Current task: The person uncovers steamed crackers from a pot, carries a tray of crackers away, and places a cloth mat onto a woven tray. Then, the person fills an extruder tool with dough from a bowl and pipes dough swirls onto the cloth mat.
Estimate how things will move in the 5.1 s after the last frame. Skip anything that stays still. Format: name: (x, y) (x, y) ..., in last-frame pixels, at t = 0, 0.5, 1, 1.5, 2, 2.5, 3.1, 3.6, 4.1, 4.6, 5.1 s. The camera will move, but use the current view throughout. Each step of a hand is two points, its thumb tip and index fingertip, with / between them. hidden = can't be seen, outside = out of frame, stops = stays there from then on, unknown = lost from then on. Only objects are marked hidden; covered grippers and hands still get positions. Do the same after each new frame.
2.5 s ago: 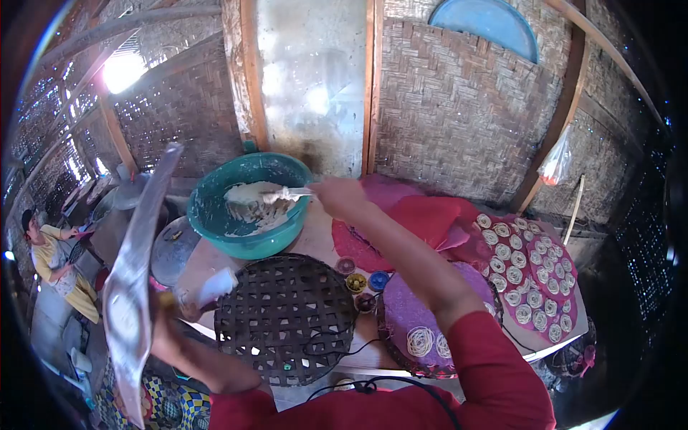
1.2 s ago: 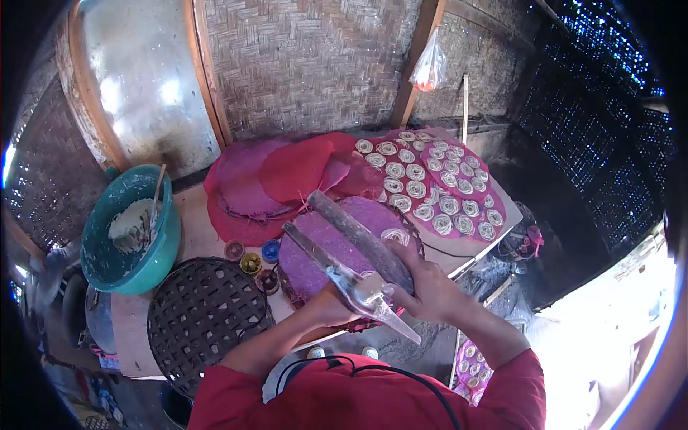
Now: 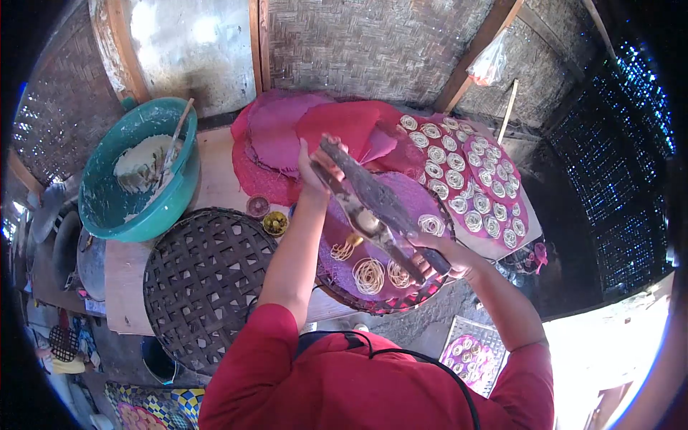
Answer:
metal extruder barrel with handles: (364, 224) (361, 215) (360, 226) (392, 224) (404, 220) (402, 226) (426, 208) (428, 196) (423, 205) (437, 181) (436, 176)
extruder plunger with white piston: (381, 200) (378, 193) (371, 208) (408, 204) (419, 202) (410, 210) (434, 191) (436, 182) (428, 193) (443, 170) (442, 165)
left hand: (297, 135)/(324, 133) (282, 119)/(311, 117) (289, 137)/(312, 141) (332, 134)/(354, 138) (332, 127)/(360, 134) (335, 137)/(356, 145) (365, 128)/(387, 136) (364, 113)/(386, 120) (365, 125)/(384, 135) (378, 109)/(401, 117) (372, 104)/(396, 111)
right hand: (411, 232)/(398, 253) (412, 233)/(407, 255) (401, 242)/(398, 257) (440, 229)/(426, 252) (450, 232)/(444, 253) (439, 239)/(435, 259) (463, 212)/(457, 239) (466, 208)/(463, 232) (455, 216)/(453, 235) (469, 184)/(466, 211) (469, 180)/(468, 206)

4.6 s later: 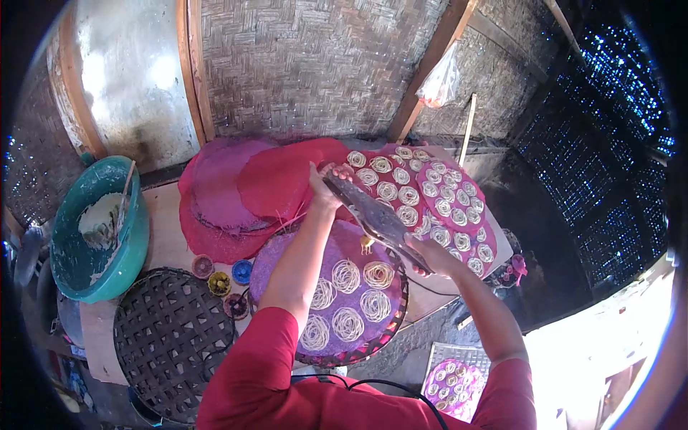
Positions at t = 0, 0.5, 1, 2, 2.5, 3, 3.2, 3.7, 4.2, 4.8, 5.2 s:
metal extruder barrel with handles: (373, 232) (371, 227) (373, 224) (331, 222) (328, 229) (299, 305) (322, 348) (424, 302) (378, 313) hidden (70, 383)
extruder plunger with white piston: (380, 219) (377, 214) (378, 215) (334, 210) (330, 219) (306, 292) (321, 335) (477, 398) (535, 280) (97, 386) (79, 361)
left hand: (308, 157)/(331, 164) (301, 153)/(324, 159) (311, 150)/(329, 163) (253, 158)/(266, 168) (253, 167)/(267, 179) (333, 314)/(340, 285) (358, 358)/(374, 342) (419, 355)/(419, 345) (414, 311)/(410, 276) unknown
right hand: (407, 233)/(408, 261) (407, 229)/(410, 255) (407, 234)/(409, 255) (365, 214)/(381, 243) (358, 221)/(374, 247) (390, 289)/(395, 295) (374, 303)/(384, 299) (450, 392)/(443, 396) (589, 270)/(590, 270) (162, 261)/(163, 253) (115, 198)/(113, 193)

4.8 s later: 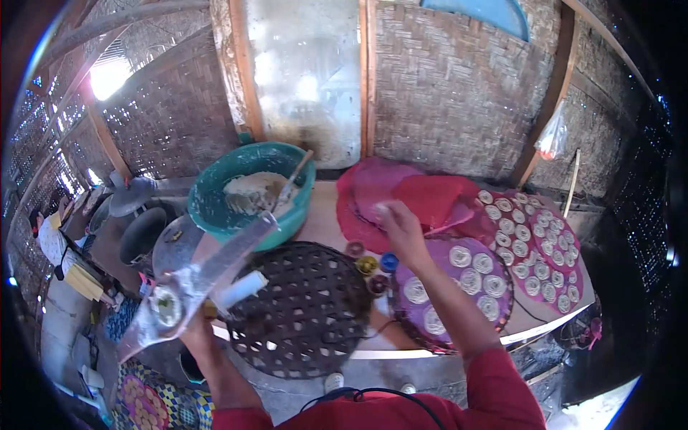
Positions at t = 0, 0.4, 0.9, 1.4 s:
metal extruder barrel with handles: (172, 302) (174, 290) (161, 276) (158, 277)
extruder plunger with white piston: (232, 296) (209, 274) (195, 260) (190, 266)
wooden dough spatula: (289, 185) (289, 185) (271, 176) (278, 201)
left hand: (190, 293)/(175, 279) (191, 275)/(173, 268) (175, 250)/(166, 258) (170, 253)/(161, 258)
right hand: (380, 209)/(376, 206) (289, 172)/(286, 168) (281, 159)/(279, 161) (288, 193)/(286, 192)

